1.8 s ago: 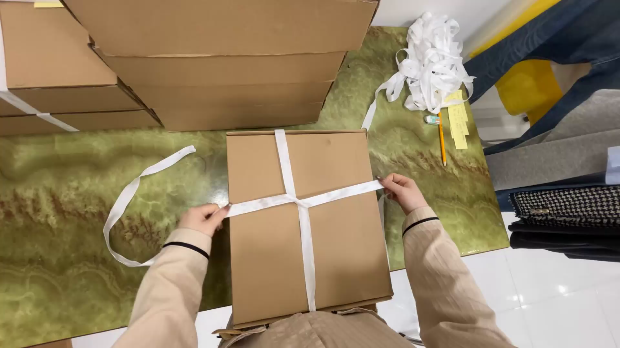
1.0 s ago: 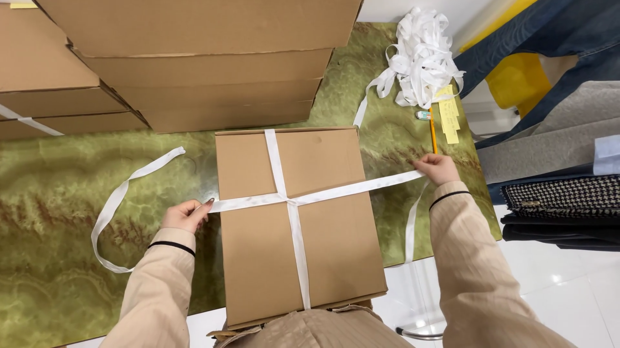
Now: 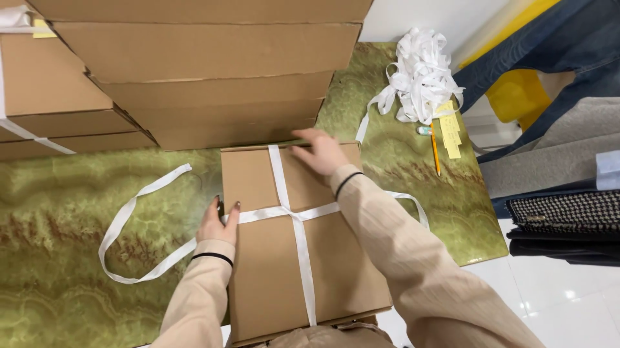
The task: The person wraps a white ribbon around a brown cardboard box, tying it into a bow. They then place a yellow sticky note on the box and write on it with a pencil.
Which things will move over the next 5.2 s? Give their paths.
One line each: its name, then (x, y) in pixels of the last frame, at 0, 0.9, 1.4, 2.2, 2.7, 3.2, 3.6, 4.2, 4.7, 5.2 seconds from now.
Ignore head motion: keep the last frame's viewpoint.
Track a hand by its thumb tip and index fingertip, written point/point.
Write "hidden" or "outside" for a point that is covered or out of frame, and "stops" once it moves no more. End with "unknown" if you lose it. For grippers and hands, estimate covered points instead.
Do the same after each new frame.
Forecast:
brown cardboard box: (300, 237) (300, 237) (300, 237) (304, 230) (305, 230) (321, 198) (348, 215) (336, 248) (312, 228) (314, 231)
long white ribbon: (292, 214) (294, 208) (297, 205) (299, 206) (299, 206) (319, 202) (354, 206) (319, 244) (304, 228) (306, 230)
left hand: (236, 204)/(217, 198) (244, 202)/(230, 197) (235, 200)/(209, 199) (238, 204)/(235, 214) (234, 202)/(234, 209) (206, 192)/(227, 176) (194, 197)/(212, 181) (236, 240)/(219, 215) (232, 230)/(224, 212) (205, 218)/(211, 199)
right hand: (295, 149)/(292, 133) (292, 143)/(292, 146) (319, 143)/(322, 127) (357, 191)/(357, 196) (362, 190)/(357, 199) (435, 168)/(402, 165) (454, 180)/(433, 165) (431, 232)/(425, 199) (396, 222)/(398, 198) (437, 190)/(425, 172)

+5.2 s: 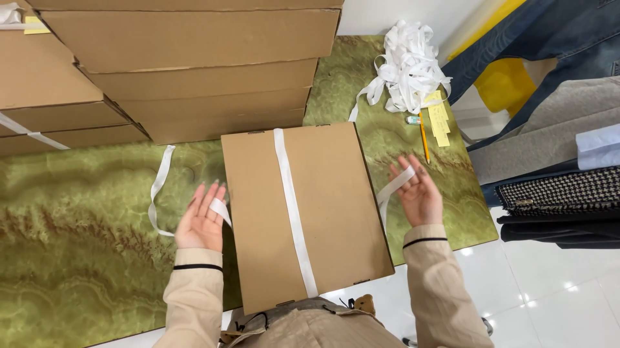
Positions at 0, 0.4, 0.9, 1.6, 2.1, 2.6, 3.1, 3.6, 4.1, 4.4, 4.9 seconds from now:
long white ribbon: (294, 213) (292, 216) (285, 229) (298, 209) (304, 210) (319, 211) (298, 225) (294, 227) (292, 226) (292, 223) (294, 219)
left hand: (195, 203)/(201, 186) (159, 183)/(171, 156) (245, 147)/(251, 119) (301, 173)/(306, 164) (303, 207)/(299, 215) (336, 224)/(332, 218) (285, 244)/(293, 257) (283, 246)/(289, 260) (276, 245)/(281, 257) (291, 234)/(293, 247) (273, 227)/(277, 235)
right hand: (422, 172)/(411, 155) (441, 123)/(435, 105) (280, 207)/(281, 173) (333, 181)/(311, 189) (378, 170)/(349, 175) (351, 171)/(325, 188) (345, 185)/(333, 206) (312, 191)/(309, 214) (297, 203)/(301, 227) (281, 209)/(287, 231) (302, 206)/(306, 216)

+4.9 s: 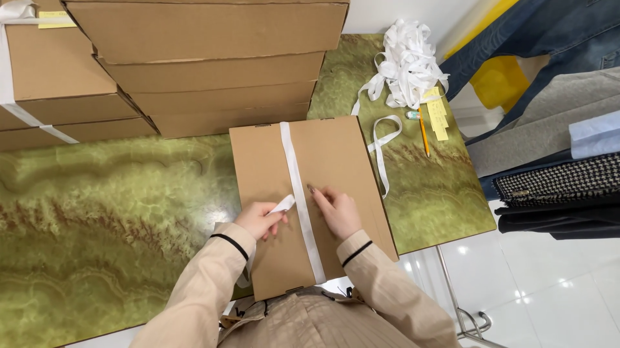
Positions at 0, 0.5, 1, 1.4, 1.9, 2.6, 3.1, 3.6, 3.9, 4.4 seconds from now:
long white ribbon: (301, 206) (300, 208) (303, 209) (311, 208) (316, 206) (316, 204) (311, 215) stops
left hand: (281, 214)/(285, 222) (282, 215)/(284, 226) (289, 213)/(291, 223) (304, 213)/(310, 215) (317, 201)/(318, 209) (280, 210)/(280, 211) (279, 203)/(280, 203) (289, 199)/(286, 189) (293, 194)/(286, 168) (294, 194)/(285, 169)
right hand: (309, 193)/(313, 203) (305, 225)/(310, 220) (307, 216)/(306, 219) (319, 216)/(317, 221) (322, 206)/(320, 204) (394, 193)/(394, 195) (438, 200)/(437, 202) (450, 199)/(453, 200) (397, 175)/(406, 175) (412, 182)/(417, 181)

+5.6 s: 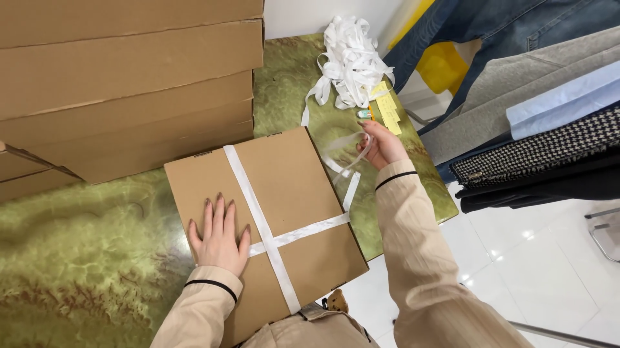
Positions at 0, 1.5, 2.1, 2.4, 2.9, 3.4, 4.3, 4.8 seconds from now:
long white ribbon: (270, 244) (265, 217) (267, 221) (268, 224) (268, 223) (269, 220) (265, 217) (264, 215)
left hand: (248, 228)/(233, 203) (254, 207)/(253, 221) (254, 214)/(251, 222) (250, 214)/(249, 221) (254, 214)/(256, 217) (260, 212)/(262, 215) (250, 209)/(259, 224) (245, 201)/(245, 203)
right hand: (364, 126)/(363, 125) (306, 181)/(294, 167) (258, 204)/(256, 207) (282, 190)/(283, 194) (278, 199)/(277, 200) (274, 194)/(272, 195) (260, 192)/(259, 197) (258, 190)/(256, 195)

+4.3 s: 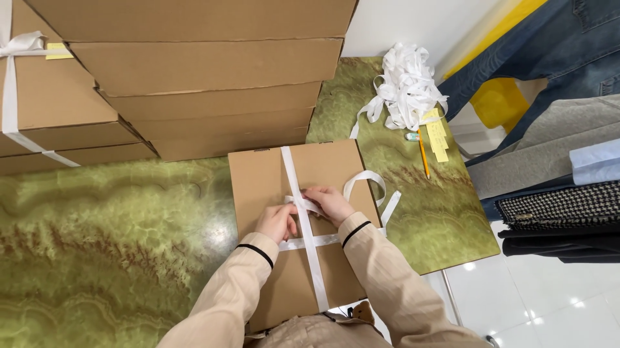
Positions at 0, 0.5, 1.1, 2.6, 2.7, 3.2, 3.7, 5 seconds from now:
long white ribbon: (304, 218) (303, 217) (300, 217) (305, 228) (307, 233) (312, 219) (303, 221) (307, 222)
left hand: (295, 207)/(301, 222) (290, 199)/(289, 201) (169, 211)/(167, 212) (301, 210)/(282, 178) (298, 199)/(297, 197) (302, 183)/(320, 193) (300, 182)/(318, 194) (294, 199)/(289, 212)
right hand: (305, 193)/(303, 198) (304, 191)/(300, 195) (331, 185)/(327, 179) (274, 178)/(265, 187) (277, 180)/(267, 187) (415, 212)/(415, 217) (377, 217)/(376, 220) (295, 149)/(302, 149)

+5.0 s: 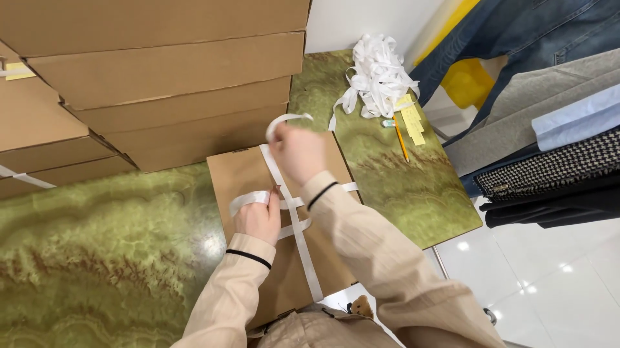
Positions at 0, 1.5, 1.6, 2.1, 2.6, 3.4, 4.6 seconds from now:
long white ribbon: (294, 213) (299, 206) (300, 206) (300, 205) (299, 205) (297, 200) (298, 206)
left hand: (277, 192)/(275, 206) (293, 194)/(288, 186) (294, 195)/(287, 188) (285, 205)/(284, 197) (280, 205)/(279, 201) (284, 189)/(281, 197) (297, 192)/(297, 196)
right hand: (273, 143)/(280, 142) (298, 171)/(297, 196) (301, 170)/(298, 194) (305, 172)/(300, 192) (305, 173)/(300, 192) (297, 180)/(289, 194) (313, 194)/(306, 193)

